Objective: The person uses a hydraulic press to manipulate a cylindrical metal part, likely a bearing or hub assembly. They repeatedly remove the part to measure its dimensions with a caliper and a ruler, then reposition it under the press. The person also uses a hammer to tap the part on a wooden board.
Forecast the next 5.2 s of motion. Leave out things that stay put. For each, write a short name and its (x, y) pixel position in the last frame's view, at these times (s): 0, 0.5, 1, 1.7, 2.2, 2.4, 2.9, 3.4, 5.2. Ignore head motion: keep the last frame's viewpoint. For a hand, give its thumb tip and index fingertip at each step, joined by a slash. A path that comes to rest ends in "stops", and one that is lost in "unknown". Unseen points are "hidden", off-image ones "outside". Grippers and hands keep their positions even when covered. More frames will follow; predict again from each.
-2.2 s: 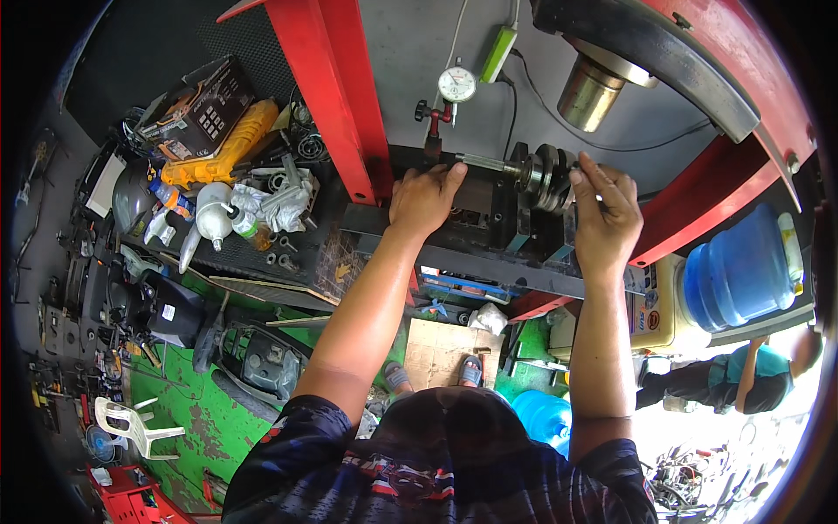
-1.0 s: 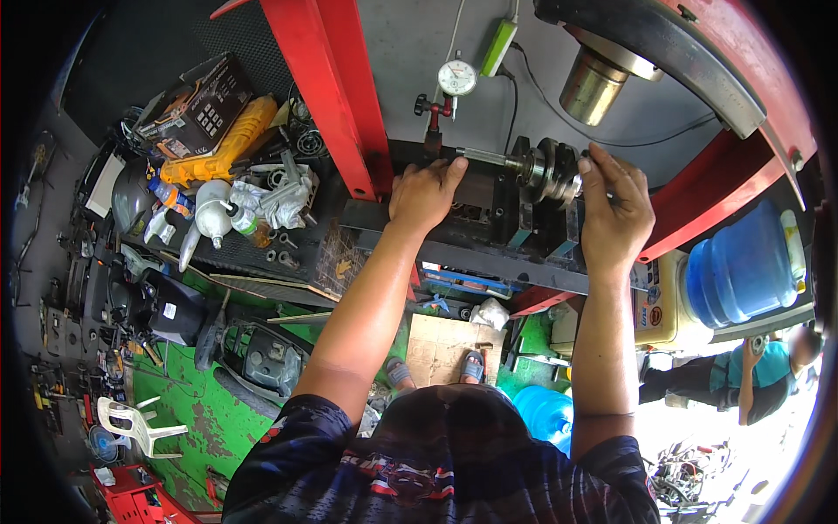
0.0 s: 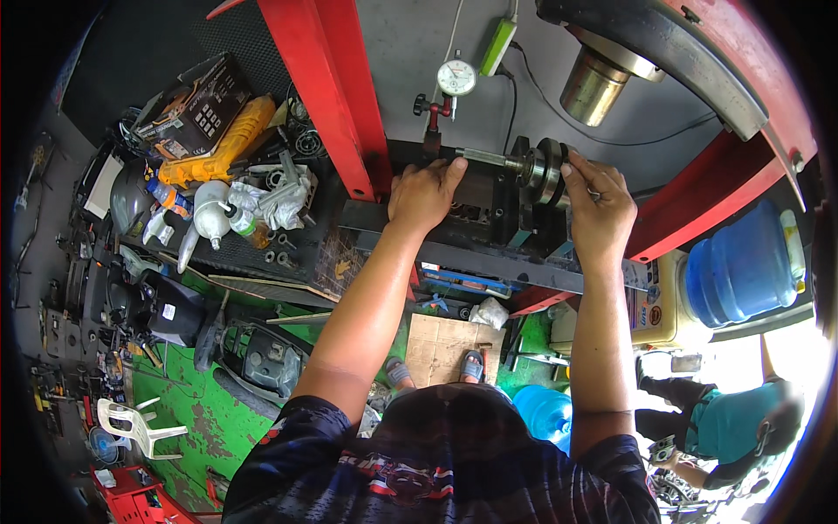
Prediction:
left hand: (463, 164)/(451, 173) (463, 163)/(451, 171) (462, 163)/(449, 171) (463, 163)/(450, 172) (462, 164)/(449, 169) (464, 164)/(450, 172) (464, 164)/(451, 172) (463, 164)/(450, 172) (542, 169)/(535, 143)
right hand: (569, 170)/(575, 155) (574, 164)/(580, 149) (586, 160)/(595, 144) (579, 171)/(588, 155) (574, 167)/(582, 153) (575, 166)/(584, 152) (577, 162)/(585, 147) (572, 164)/(578, 145) (525, 261)/(542, 232)

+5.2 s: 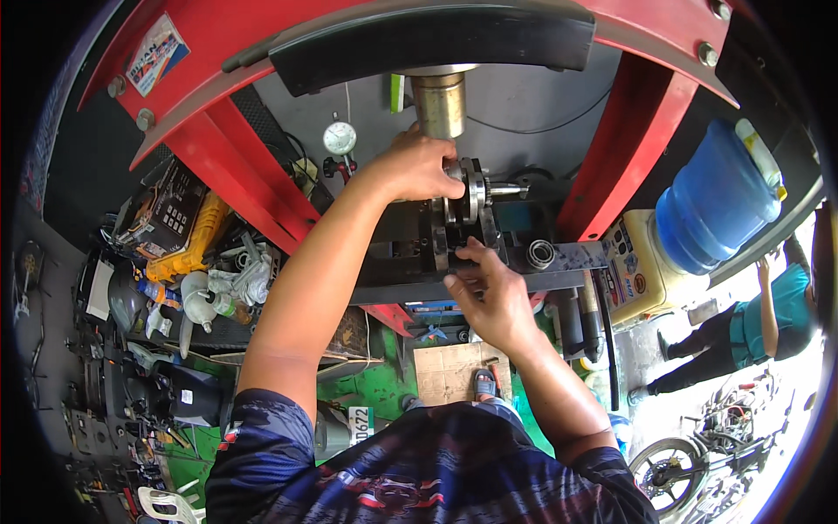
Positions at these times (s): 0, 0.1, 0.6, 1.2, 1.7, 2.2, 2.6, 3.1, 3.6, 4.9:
left hand: (453, 188)/(444, 164) (452, 188)/(442, 170) (407, 179)/(409, 160) (382, 212)/(377, 209) (384, 205)/(382, 219) stops
right hand: (455, 281)/(466, 248) (441, 288)/(458, 244) (458, 248)/(461, 227) (471, 189)/(462, 162) (466, 167)/(456, 138) (469, 159)/(465, 132) (473, 171)/(469, 145) (467, 174)/(459, 147) (475, 170)/(468, 145) (468, 166)/(459, 142)

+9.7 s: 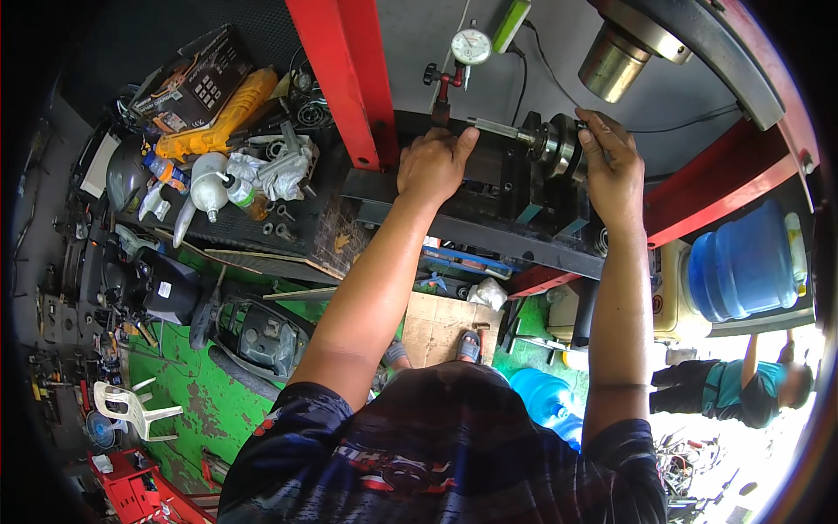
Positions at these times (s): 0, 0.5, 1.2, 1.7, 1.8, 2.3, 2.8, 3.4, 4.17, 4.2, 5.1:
right hand: (586, 132)/(583, 110) (603, 127)/(600, 104) (606, 127)/(604, 104) (605, 127)/(604, 105) (604, 127)/(604, 105) (589, 133)/(587, 110) (585, 136)/(582, 113) (586, 139)/(584, 115) (601, 141)/(609, 119) (601, 141)/(609, 119) (588, 139)/(595, 115)

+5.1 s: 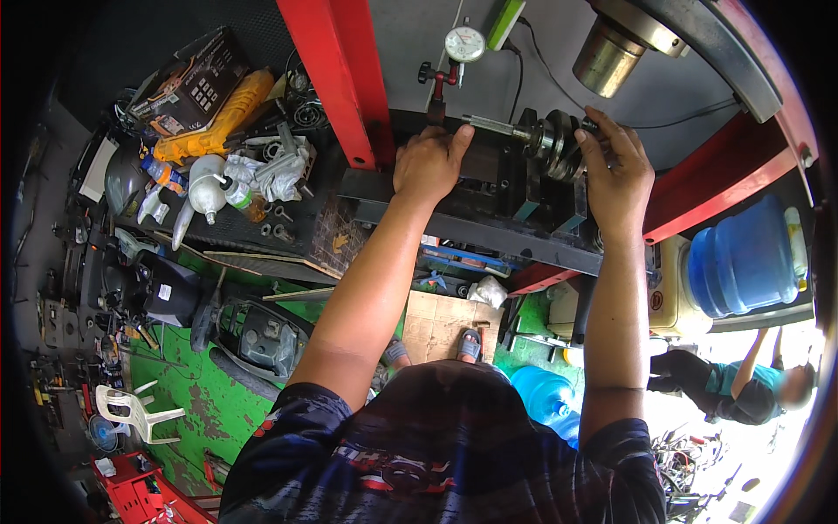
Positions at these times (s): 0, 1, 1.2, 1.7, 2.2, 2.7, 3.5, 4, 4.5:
steel crankshaft assembly: (557, 143) (557, 142) (557, 142) (559, 142) (588, 147) (500, 348) (444, 371) (447, 330) (455, 321)
left hand: (468, 130)/(452, 149) (468, 130)/(455, 148) (467, 129)/(451, 148) (458, 117)/(464, 131) (462, 92)/(496, 112) (420, 271)/(414, 263) (444, 364)/(432, 368) (450, 323)/(441, 324) (459, 313)/(451, 315)
right hand: (583, 135)/(591, 110) (594, 127)/(604, 103) (594, 127)/(604, 103) (588, 135)/(600, 109) (619, 127)/(588, 161) (602, 357)/(562, 380) (488, 408)/(482, 416) (478, 358)/(488, 356) (482, 343)/(476, 352)

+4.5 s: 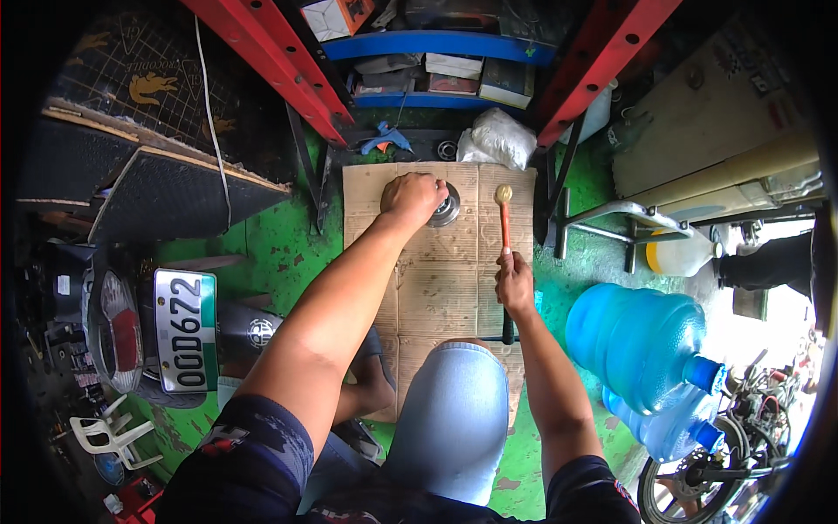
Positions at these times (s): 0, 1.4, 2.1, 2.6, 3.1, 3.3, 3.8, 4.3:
steel crankshaft assembly: (439, 204) (433, 209) (438, 211) (421, 212) hidden hidden hidden hidden
hammer with orange and black handle: (505, 254) (472, 247) (498, 265) (506, 247) stops
left hand: (443, 183)/(429, 192) (433, 193)/(420, 199) (431, 198)/(419, 204) (408, 184)/(397, 202) unknown
right hand: (506, 247)/(498, 268) (472, 233)/(469, 261) (484, 255)/(484, 275) (456, 281)/(470, 258) (183, 107)/(246, 65) unknown

